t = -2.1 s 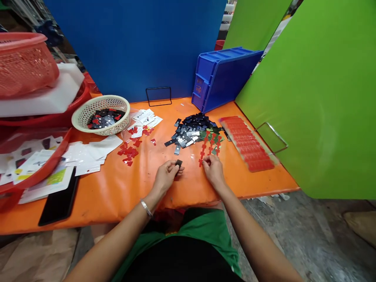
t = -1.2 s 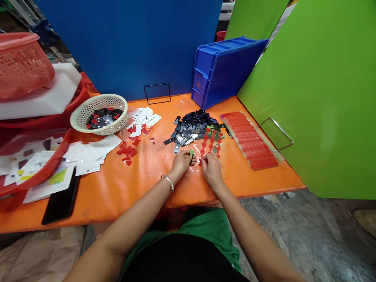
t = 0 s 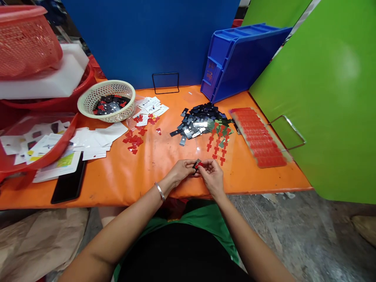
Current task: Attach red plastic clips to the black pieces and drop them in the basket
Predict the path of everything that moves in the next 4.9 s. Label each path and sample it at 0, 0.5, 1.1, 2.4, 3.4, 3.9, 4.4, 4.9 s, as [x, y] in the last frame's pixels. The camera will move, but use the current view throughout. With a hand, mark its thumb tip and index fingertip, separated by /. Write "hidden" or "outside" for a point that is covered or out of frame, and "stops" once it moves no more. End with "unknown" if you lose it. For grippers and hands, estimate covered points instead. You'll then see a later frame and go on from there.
flat black piece: [175, 133] [175, 133] [175, 133] [175, 133] [175, 133] [175, 134] [190, 162] [181, 158]
left hand: [199, 172]/[203, 163] [199, 172]/[203, 163] [202, 168]/[203, 164] [201, 168]/[203, 163] [153, 116]/[152, 117] [174, 136]/[173, 134] [183, 162]/[183, 155] [183, 156]/[181, 159]
right hand: [199, 165]/[203, 164] [198, 165]/[203, 164] [198, 165]/[202, 164] [200, 161]/[205, 158] [205, 157]/[203, 164] [204, 158]/[203, 165] [196, 164]/[196, 169] [188, 168]/[188, 169]

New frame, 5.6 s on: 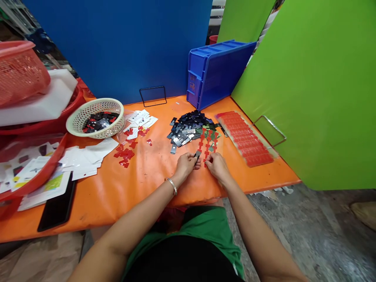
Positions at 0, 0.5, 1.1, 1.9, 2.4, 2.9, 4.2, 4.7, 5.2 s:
flat black piece: [197, 156] [197, 156] [195, 166] [193, 171] [193, 170] [194, 172] [159, 142] hidden hidden
red plastic clip: [206, 160] [205, 161] [203, 169] [198, 171] [195, 170] [196, 169] [159, 139] hidden hidden
left hand: [199, 157]/[198, 158] [197, 158]/[198, 157] [198, 172]/[199, 166] [195, 177]/[199, 171] [197, 173]/[199, 172] [197, 171]/[199, 171] [160, 143]/[162, 141] [150, 130]/[148, 128] [174, 142]/[174, 138]
right hand: [207, 161]/[207, 161] [208, 162]/[207, 163] [201, 168]/[206, 168] [195, 171]/[200, 171] [196, 171]/[199, 171] [199, 168]/[200, 169] [202, 161]/[196, 168] stops

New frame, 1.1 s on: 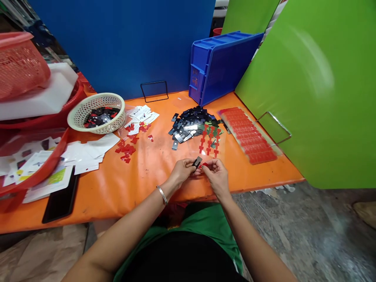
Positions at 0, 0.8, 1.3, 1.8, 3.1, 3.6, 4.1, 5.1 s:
flat black piece: [197, 162] [195, 167] [195, 166] [196, 168] [160, 138] hidden hidden hidden
red plastic clip: [205, 165] [199, 167] [197, 166] [197, 165] [160, 135] hidden hidden hidden
flat black piece: [172, 132] [172, 132] [172, 132] [172, 132] [172, 132] [172, 132] [174, 132] [183, 164]
left hand: [199, 168]/[200, 162] [196, 173]/[200, 167] [198, 169]/[200, 168] [199, 168]/[200, 168] [162, 139]/[163, 137] [151, 126]/[149, 123] [176, 138]/[176, 134] [176, 169]/[173, 159]
right hand: [203, 165]/[207, 165] [197, 167]/[202, 167] [197, 167]/[201, 168] [201, 164]/[202, 165] [203, 157]/[197, 164] [201, 158]/[197, 166] [202, 158]/[197, 166] [185, 169]/[190, 170]

